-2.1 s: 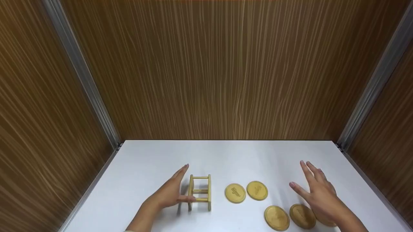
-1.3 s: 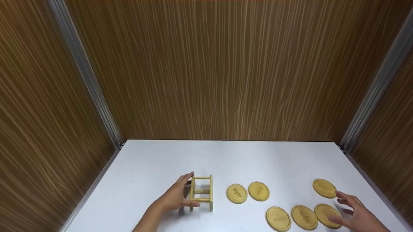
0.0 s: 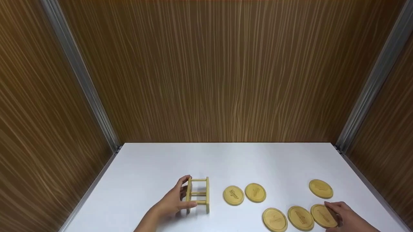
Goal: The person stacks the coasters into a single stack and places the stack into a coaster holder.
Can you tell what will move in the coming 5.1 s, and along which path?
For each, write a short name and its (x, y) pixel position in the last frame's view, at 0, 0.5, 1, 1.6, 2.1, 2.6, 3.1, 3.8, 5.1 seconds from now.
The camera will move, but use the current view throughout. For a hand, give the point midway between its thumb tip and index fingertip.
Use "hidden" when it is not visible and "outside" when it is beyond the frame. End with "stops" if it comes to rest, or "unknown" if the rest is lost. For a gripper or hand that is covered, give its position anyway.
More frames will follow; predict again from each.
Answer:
round wooden coaster: (324, 216) (324, 216) (324, 215) (328, 210) (326, 204) (318, 200) (310, 198) (297, 193) (258, 191)
right hand: (328, 213) (326, 214) (327, 214) (329, 208) (327, 202) (319, 197) (311, 195) (299, 191) (260, 190)

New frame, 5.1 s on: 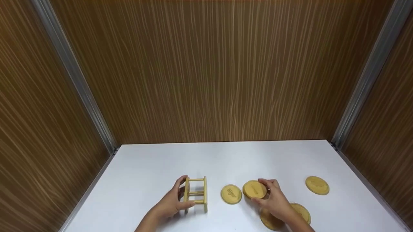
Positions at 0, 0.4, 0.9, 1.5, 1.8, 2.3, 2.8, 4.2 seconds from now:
round wooden coaster: (255, 189) (245, 190) (236, 189) (231, 191) stops
right hand: (257, 188) (248, 188) (238, 187) (232, 189) (233, 190) (234, 191) (234, 191) (257, 184)

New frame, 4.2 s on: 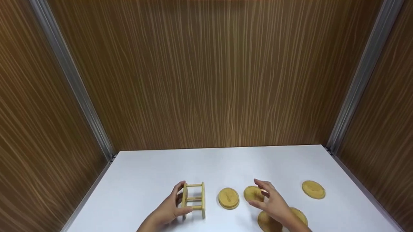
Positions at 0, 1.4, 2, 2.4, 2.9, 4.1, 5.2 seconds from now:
right hand: (255, 189) (294, 206) (295, 215) (293, 216) (295, 216) (294, 216) (298, 204)

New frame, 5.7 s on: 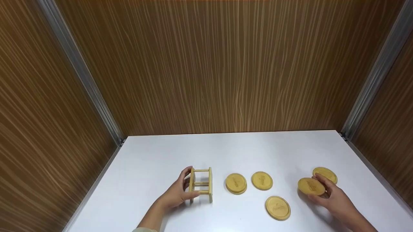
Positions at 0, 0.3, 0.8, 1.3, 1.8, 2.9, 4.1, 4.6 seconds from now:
round wooden coaster: (311, 187) (307, 186) (297, 182) (284, 179) (272, 177) (252, 176) (236, 179) (237, 181)
right hand: (314, 182) (309, 182) (300, 179) (288, 175) (276, 173) (256, 173) (239, 176) (241, 177)

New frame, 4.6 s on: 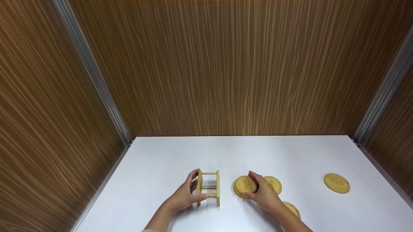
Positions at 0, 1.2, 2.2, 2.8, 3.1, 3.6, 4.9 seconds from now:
right hand: (249, 182) (249, 184) (259, 181) (279, 191) (285, 203) (288, 210) (289, 210)

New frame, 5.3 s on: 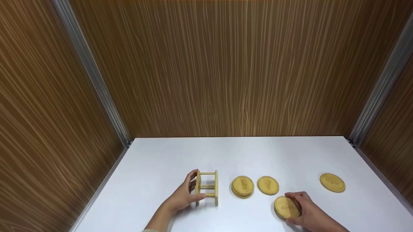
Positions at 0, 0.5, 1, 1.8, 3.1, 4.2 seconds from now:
round wooden coaster: (286, 208) (285, 203) (283, 197) (274, 189) (258, 185) (244, 182)
right hand: (287, 206) (286, 201) (284, 194) (276, 186) (261, 182) (247, 180)

